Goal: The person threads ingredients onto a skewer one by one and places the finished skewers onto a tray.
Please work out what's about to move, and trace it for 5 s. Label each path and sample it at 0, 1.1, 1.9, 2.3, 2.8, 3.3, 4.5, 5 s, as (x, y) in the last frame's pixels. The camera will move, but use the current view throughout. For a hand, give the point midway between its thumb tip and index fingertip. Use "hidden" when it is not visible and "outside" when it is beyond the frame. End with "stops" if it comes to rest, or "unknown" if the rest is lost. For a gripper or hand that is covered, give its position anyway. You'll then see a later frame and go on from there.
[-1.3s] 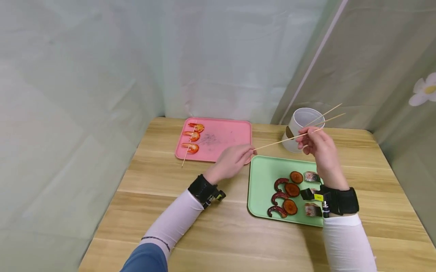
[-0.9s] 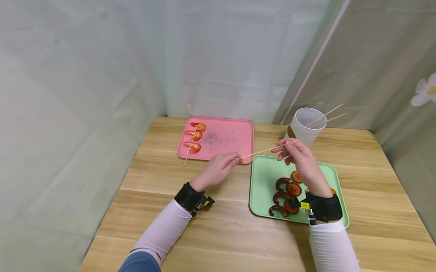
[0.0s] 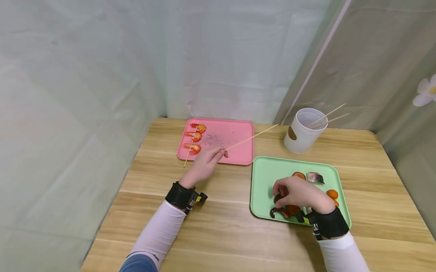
wooden skewer: (248, 138) (244, 136) (249, 143) (253, 148) (255, 151) (255, 151) (262, 152) (261, 150)
dark red octopus tentacle: (279, 211) (280, 179) (287, 139) (290, 136) (285, 138) (282, 140) (241, 152) (240, 151)
left hand: (219, 155) (215, 153) (217, 157) (219, 160) (222, 162) (222, 162) (228, 164) (227, 162)
right hand: (269, 201) (266, 181) (282, 134) (286, 131) (281, 134) (278, 134) (237, 162) (238, 163)

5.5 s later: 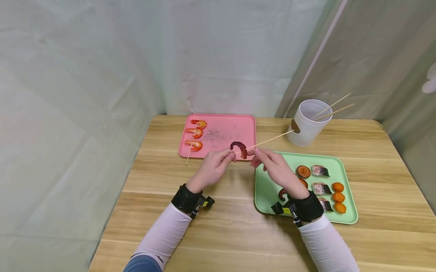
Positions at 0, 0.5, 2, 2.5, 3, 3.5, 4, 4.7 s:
wooden skewer: (260, 144) (258, 142) (254, 138) (254, 138) (255, 139) (254, 139) (253, 138) (256, 142)
dark red octopus tentacle: (282, 193) (282, 193) (285, 189) (285, 188) (286, 182) (290, 162) (292, 128) (294, 127)
right hand: (245, 152) (258, 152) (281, 192) (280, 191) (281, 186) (282, 165) (284, 135) (292, 134)

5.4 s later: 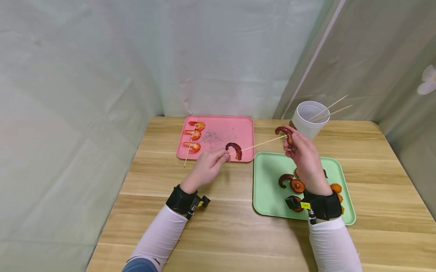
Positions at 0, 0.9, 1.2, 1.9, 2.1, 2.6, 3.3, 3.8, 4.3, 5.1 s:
dark red octopus tentacle: (285, 131) (267, 138) (266, 139) (256, 141) (254, 140) (249, 144) (250, 143) (247, 141) stops
right hand: (281, 131) (260, 146) (260, 146) (251, 150) (249, 150) (244, 154) (245, 153) (252, 146) (267, 149) (278, 176)

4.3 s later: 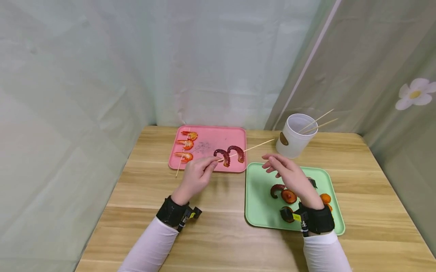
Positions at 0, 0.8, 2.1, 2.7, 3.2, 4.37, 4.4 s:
wooden skewer: (244, 151) (244, 150) (243, 150) (243, 149) (245, 152) (251, 161) (251, 160)
dark red octopus tentacle: (238, 150) (238, 150) (237, 148) (237, 149) (239, 151) (244, 158) (244, 158)
dark red octopus tentacle: (277, 188) (277, 188) (274, 184) (274, 166) (281, 148) stops
right hand: (259, 159) (270, 185) (266, 187) (266, 169) (276, 151) stops

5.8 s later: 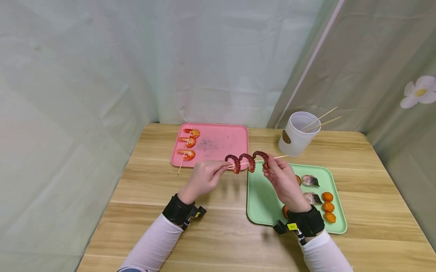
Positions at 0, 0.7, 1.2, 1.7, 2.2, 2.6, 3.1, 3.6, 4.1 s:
wooden skewer: (255, 162) (253, 161) (238, 146) (209, 141) (202, 147) stops
dark red octopus tentacle: (234, 159) (234, 159) (223, 150) (203, 147) (200, 151) stops
dark red octopus tentacle: (249, 159) (248, 158) (235, 145) (209, 140) (203, 143) stops
dark red octopus tentacle: (262, 155) (261, 155) (247, 139) (214, 132) (205, 137) (206, 138) (207, 138) (203, 138) (203, 137)
left hand: (221, 167) (220, 166) (210, 156) (196, 153) (193, 158) (192, 162) stops
right hand: (261, 158) (259, 157) (269, 151) (268, 151) (266, 153) (264, 154) stops

